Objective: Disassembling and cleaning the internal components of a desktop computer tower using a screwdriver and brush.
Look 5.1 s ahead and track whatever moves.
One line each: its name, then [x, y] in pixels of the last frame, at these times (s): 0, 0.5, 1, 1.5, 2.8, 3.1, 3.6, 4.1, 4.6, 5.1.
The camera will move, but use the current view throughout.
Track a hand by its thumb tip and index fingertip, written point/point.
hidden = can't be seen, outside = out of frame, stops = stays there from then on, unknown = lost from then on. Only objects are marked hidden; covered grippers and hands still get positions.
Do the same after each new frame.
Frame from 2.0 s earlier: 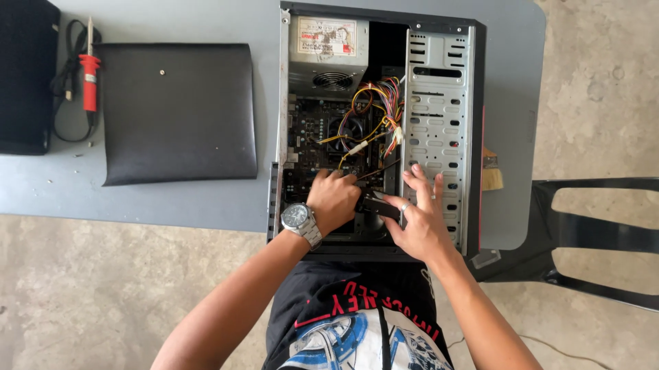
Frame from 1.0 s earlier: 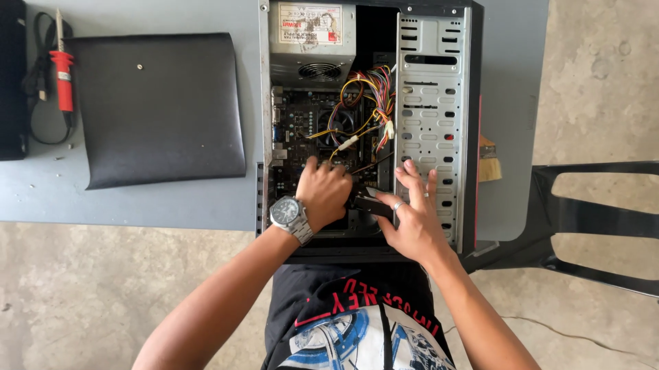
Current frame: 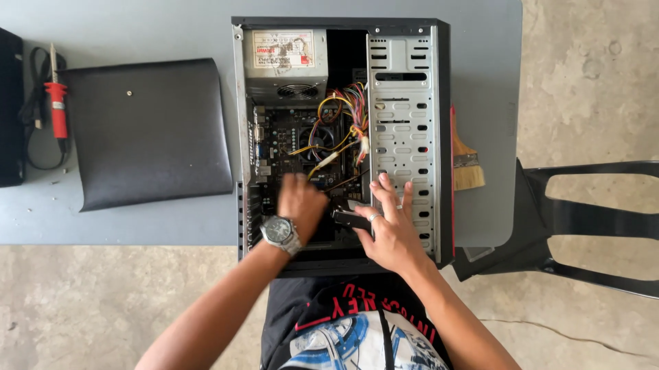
hard drive with green circuit board: [352, 219] [351, 219] [354, 223] [352, 223] [157, 177] [104, 170] [148, 156] stops
multicolored power cable bundle: [338, 134] [339, 123] [330, 122] stops
left hand: [315, 198]/[318, 203] [304, 162]/[301, 163] [339, 218]/[350, 206] [330, 222]/[339, 210] [146, 221]/[121, 195] [101, 190]/[106, 190] [134, 179]/[125, 183] [61, 179]/[66, 176] [75, 168]/[78, 168] [26, 152]/[34, 150]
right hand: [355, 226]/[359, 212] [355, 229]/[358, 211] [352, 229]/[353, 207] [351, 227]/[350, 200] [312, 176]/[313, 133] [347, 175]/[353, 141] [358, 174]/[357, 140] stops

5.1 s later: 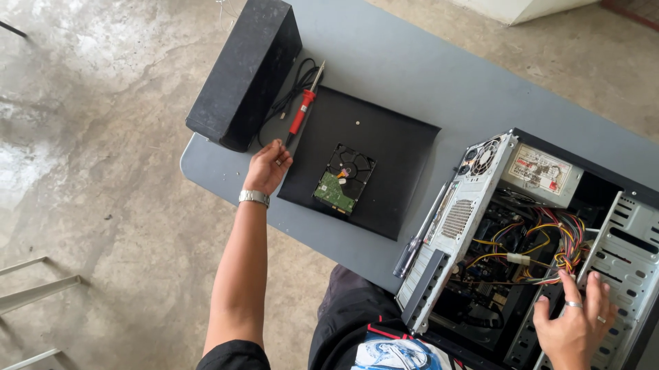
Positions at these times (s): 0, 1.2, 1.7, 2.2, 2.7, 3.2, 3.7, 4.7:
hard drive with green circuit board: [345, 179] [345, 179] [345, 179] [345, 179] [345, 179] [362, 167] outside [628, 176]
left hand: [277, 143]/[281, 143] [350, 172]/[362, 150] [292, 152]/[289, 150] [279, 174]/[281, 165] [306, 162]/[298, 156] [379, 188]/[349, 137] [628, 143]/outside unknown
right hand: [546, 301]/[563, 275] [544, 302]/[559, 277] [545, 301]/[561, 276] [545, 300]/[561, 275] [545, 298]/[561, 273] [545, 302]/[561, 273] [535, 305]/[550, 275] [616, 333]/[616, 326]

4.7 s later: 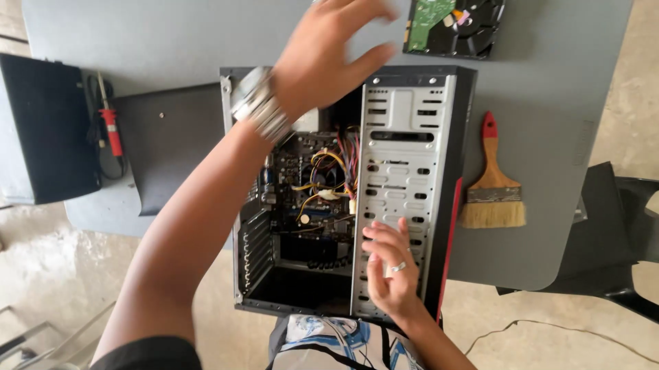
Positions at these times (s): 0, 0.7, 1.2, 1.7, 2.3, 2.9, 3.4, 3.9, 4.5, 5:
coiled black SATA cable: [329, 263] [329, 263] [339, 258] [329, 264] [309, 264] [255, 234] outside [457, 42] [464, 34] [464, 34]
right hand: [372, 251]/[363, 247] [320, 235]/[329, 234] [353, 235]/[361, 234] [341, 238]/[345, 237] [320, 240]/[330, 241] [310, 197]/[310, 205] outside [497, 33]/[496, 30] [420, 202]/[461, 167] [426, 203]/[446, 173]

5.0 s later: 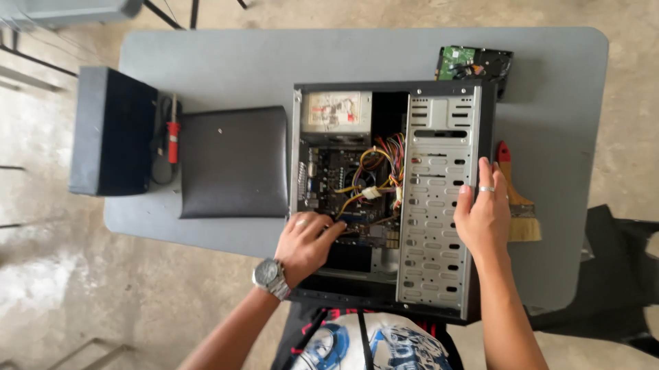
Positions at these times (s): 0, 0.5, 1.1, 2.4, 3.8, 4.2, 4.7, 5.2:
left hand: [330, 227]/[337, 220] [322, 227]/[330, 222] [326, 232]/[331, 221] [335, 214]/[335, 206] [349, 225]/[343, 229] [350, 227]/[340, 231] [340, 223]/[331, 215] [340, 225]/[326, 209]

